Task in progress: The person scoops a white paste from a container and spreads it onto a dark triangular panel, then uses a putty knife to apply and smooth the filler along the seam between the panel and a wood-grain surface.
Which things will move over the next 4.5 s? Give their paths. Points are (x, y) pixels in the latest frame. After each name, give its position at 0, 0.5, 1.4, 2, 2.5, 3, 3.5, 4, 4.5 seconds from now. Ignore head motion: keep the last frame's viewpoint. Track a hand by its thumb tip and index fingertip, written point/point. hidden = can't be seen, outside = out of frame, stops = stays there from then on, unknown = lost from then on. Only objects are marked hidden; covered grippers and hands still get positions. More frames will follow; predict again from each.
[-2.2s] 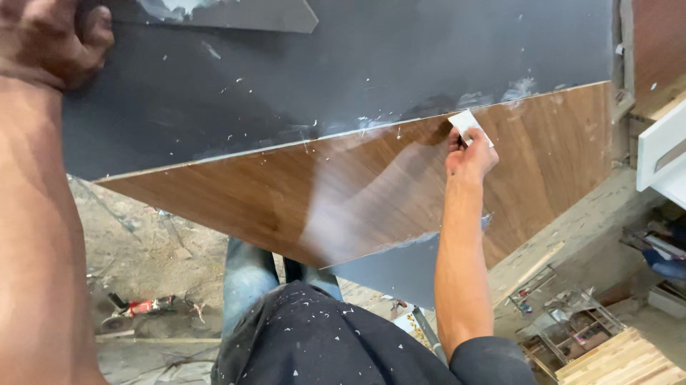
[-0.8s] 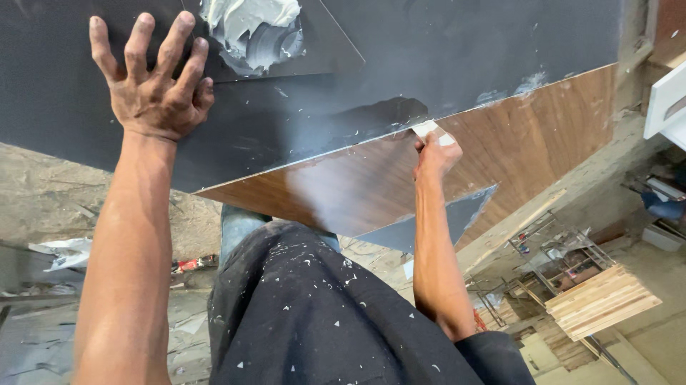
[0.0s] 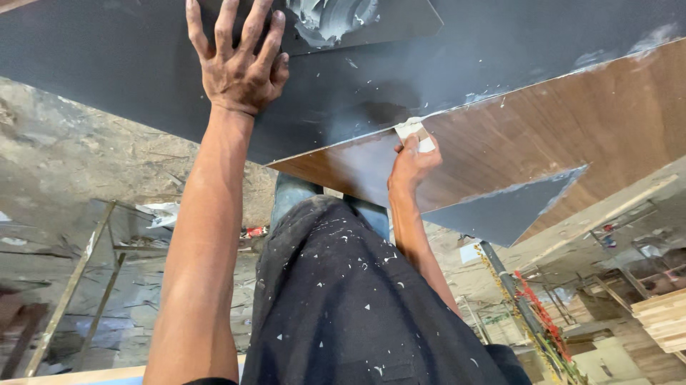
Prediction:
small white putty scraper: (414, 135) (345, 152) (361, 18) (613, 83) (410, 121) (303, 153) (333, 34) (503, 125) (598, 88)
left hand: (270, 57)/(274, 27) (263, 52)/(270, 17) (293, 44)/(276, 6) (280, 49)/(262, 11) (265, 48)/(257, 9) (289, 38)/outside (297, 34)/outside (290, 41)/(286, 1) (268, 51)/(268, 22)
right hand: (412, 135)/(415, 129) (343, 154)/(347, 146) (349, 58)/(347, 21) (611, 57)/(622, 49) (414, 109)/(416, 105) (313, 144)/(311, 139) (333, 53)/(323, 26) (507, 117)/(519, 112) (615, 75)/(621, 70)

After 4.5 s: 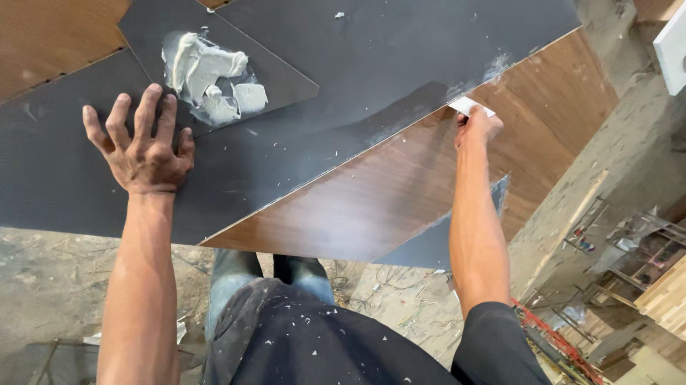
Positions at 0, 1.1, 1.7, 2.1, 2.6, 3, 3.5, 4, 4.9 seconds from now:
small white putty scraper: (469, 107) (441, 119) (413, 130) (400, 143) (328, 187) (283, 211) (279, 226) (219, 254) (406, 132)
left hand: (177, 138)/(171, 114) (180, 139)/(173, 114) (183, 136)/(178, 105) (188, 136)/(179, 102) (190, 135)/(179, 100) (191, 133)/(179, 103) (184, 131)/(171, 98) (175, 126)/(150, 98) (241, 114)/(197, 88)
right hand: (477, 94)/(479, 90) (442, 107)/(442, 106) (420, 120)/(420, 124) (403, 133)/(413, 136) (330, 183)/(327, 181) (283, 211)/(280, 208) (279, 221)/(278, 216) (228, 246)/(222, 237) (411, 124)/(408, 121)

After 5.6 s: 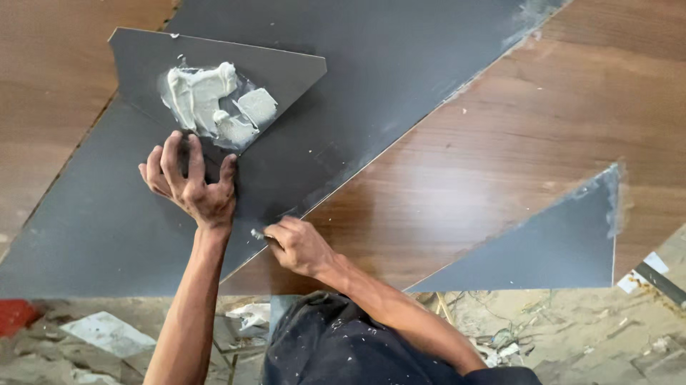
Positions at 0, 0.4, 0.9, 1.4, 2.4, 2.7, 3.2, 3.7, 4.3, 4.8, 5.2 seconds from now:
small white putty scraper: (265, 236) (379, 93) (321, 44) (431, 122) (542, 11) (562, 28) outside (577, 3) outside (582, 14) outside
dark angular offcut palette with white filler: (212, 92) (261, 54) (281, 64) stops
left hand: (241, 153)/(203, 135) (306, 122)/(272, 101) (312, 117)/(285, 99) (288, 123)/(267, 114) outside outside outside outside outside outside outside
right hand: (292, 229)/(294, 226) (387, 97)/(385, 83) (324, 46)/(318, 35) (434, 128)/(428, 111) (542, 46)/(541, 28) (561, 33)/(549, 25) (597, 5)/outside (588, 9)/outside outside (605, 7)/(587, 7) outside

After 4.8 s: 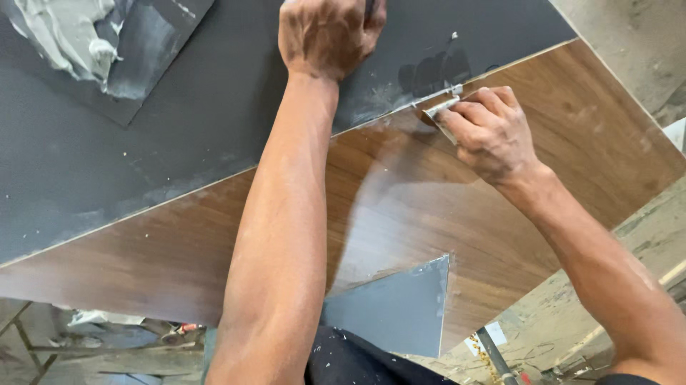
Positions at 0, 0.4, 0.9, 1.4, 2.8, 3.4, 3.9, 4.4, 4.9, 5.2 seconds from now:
small white putty scraper: (442, 113) (470, 96) (479, 75) (468, 97) (453, 86) (124, 48) (343, 99) (398, 129) (384, 135) (380, 138)
left hand: outside/(356, 5) outside outside/(364, 5) (388, 0)/outside unknown
right hand: (459, 115)/(446, 109) (482, 116)/(470, 100) (499, 77)/(484, 70) (480, 124)/(465, 110) (413, 89)/(409, 78) (148, 57)/(116, 43) (345, 106)/(322, 93) (406, 140)/(389, 128) (398, 153)/(375, 134) (393, 148)/(368, 131)

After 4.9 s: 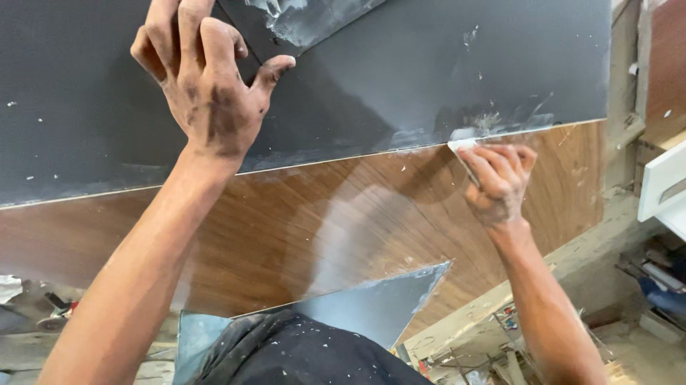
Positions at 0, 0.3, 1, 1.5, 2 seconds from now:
small white putty scraper: (464, 153) (462, 155) (436, 141) (432, 171) (423, 178)
left hand: (289, 68)/(232, 52) (291, 65)/(235, 50) (289, 77)/(241, 66) (290, 68)/(242, 34) (297, 59)/(257, 44)
right hand: (469, 171)/(459, 150) (468, 166)/(456, 147) (450, 172)/(435, 144) (442, 187)/(427, 164) (431, 181)/(416, 167)

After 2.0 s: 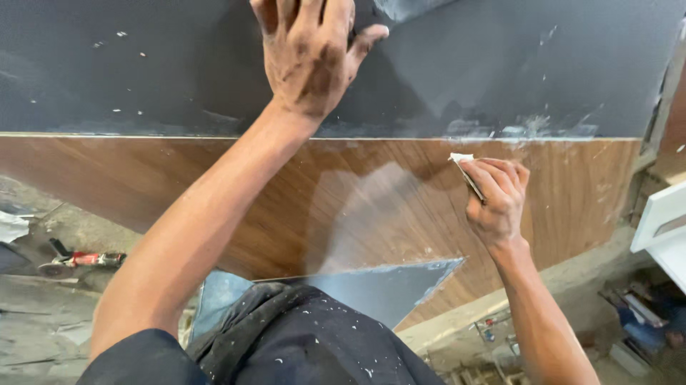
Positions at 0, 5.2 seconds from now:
small white putty scraper: (465, 171) (481, 107)
right hand: (471, 175)/(460, 159) (500, 113)/(484, 110)

